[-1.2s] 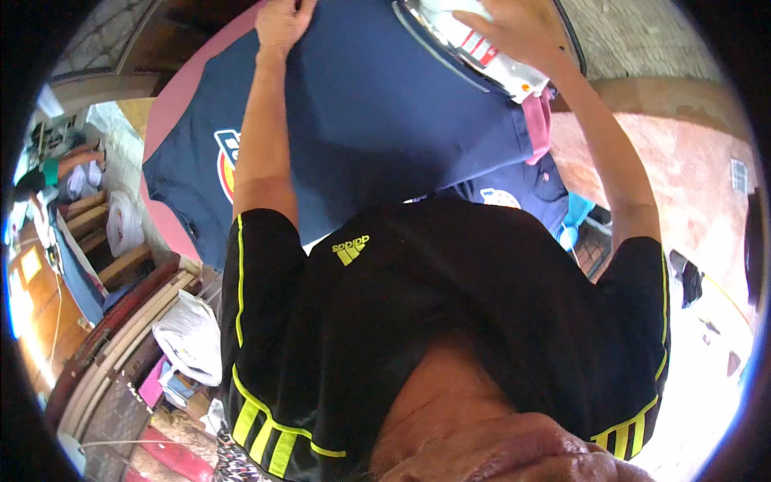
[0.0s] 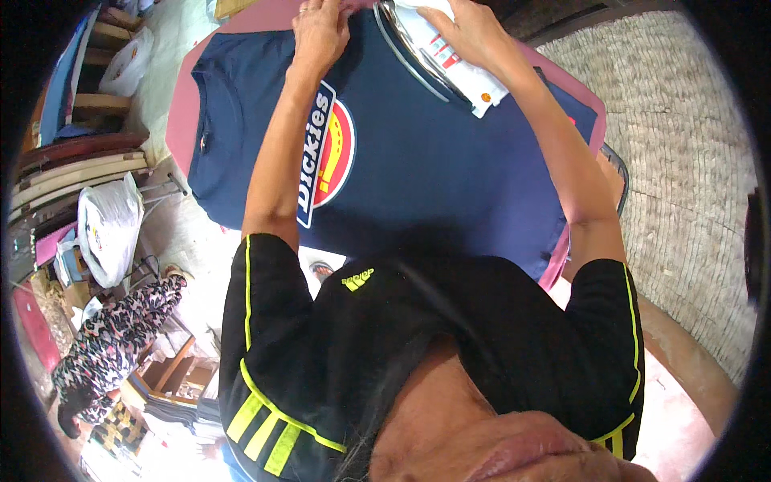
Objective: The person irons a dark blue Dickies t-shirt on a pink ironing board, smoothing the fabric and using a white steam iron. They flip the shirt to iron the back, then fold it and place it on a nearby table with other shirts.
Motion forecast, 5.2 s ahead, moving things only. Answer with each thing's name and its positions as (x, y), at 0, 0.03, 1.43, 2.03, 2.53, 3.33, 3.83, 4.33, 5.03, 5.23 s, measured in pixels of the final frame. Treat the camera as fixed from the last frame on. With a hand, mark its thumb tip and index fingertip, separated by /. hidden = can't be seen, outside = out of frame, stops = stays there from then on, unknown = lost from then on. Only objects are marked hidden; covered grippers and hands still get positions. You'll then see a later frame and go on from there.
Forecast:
white steam iron: (441, 54) (442, 54) (429, 163) (394, 224) (505, 99) (551, 128) (455, 56) (370, 26) (245, 36) (246, 38)
dark blue Dickies t-shirt: (392, 154) (392, 154) (392, 154) (392, 154) (392, 154) (392, 154) (395, 152) (412, 161) (396, 152) (388, 153)
left hand: (354, 10)/(352, 2) (354, 15)/(350, 5) (336, 108)/(311, 75) (339, 110)/(316, 78) (332, 114)/(312, 83) (431, 156)/(416, 108) (241, 35)/(218, 36) (234, 26)/(232, 26) (217, 66)/(210, 67) (211, 69)/(208, 70)
right hand: (424, 13)/(446, 20) (424, 12)/(447, 18) (405, 116)/(431, 110) (397, 200)/(414, 206) (520, 45)/(521, 52) (569, 95)/(567, 100) (455, 37)/(462, 27) (372, 15)/(377, 1) (226, 23)/(243, 6) (226, 23)/(246, 7)

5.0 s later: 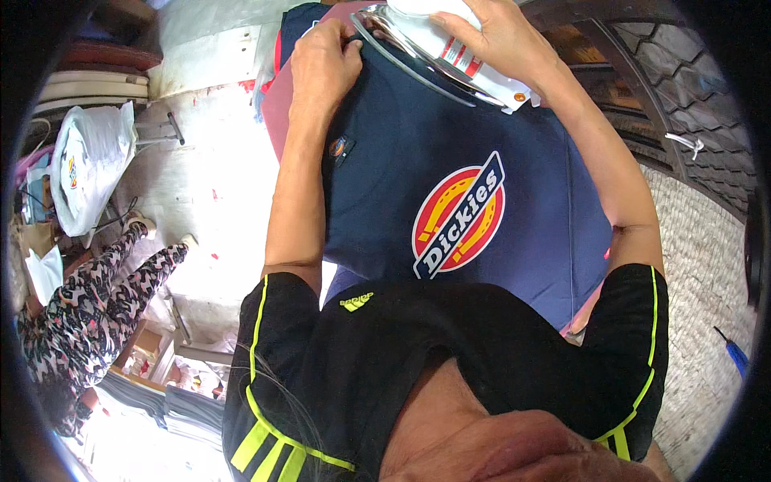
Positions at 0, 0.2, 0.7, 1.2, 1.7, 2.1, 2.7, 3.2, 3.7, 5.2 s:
white steam iron: (448, 52) (454, 58) (456, 61) (471, 87) (462, 91) (448, 106) (400, 188) (369, 232) (562, 183) (361, 263)
dark blue Dickies t-shirt: (482, 211) (479, 212) (480, 213) (480, 208) (479, 219) (476, 212) (477, 217) (478, 222) (478, 249) (449, 217)
left hand: (358, 43)/(348, 37) (352, 42)/(343, 40) (347, 39)/(330, 44) (342, 35)/(332, 39) (314, 185)/(280, 180) (275, 189)/(283, 195) (276, 185)/(283, 193) (277, 184)/(282, 189) (301, 194)/(288, 183) (402, 44)/(378, 25)
right hand: (444, 22)/(461, 13) (448, 25)/(467, 19) (444, 17)/(463, 13) (479, 62)/(486, 46) (459, 68)/(466, 48) (468, 83)/(466, 59) (409, 170)/(398, 137) (371, 221)/(362, 187) (576, 168)/(588, 145) (373, 273)/(383, 272)

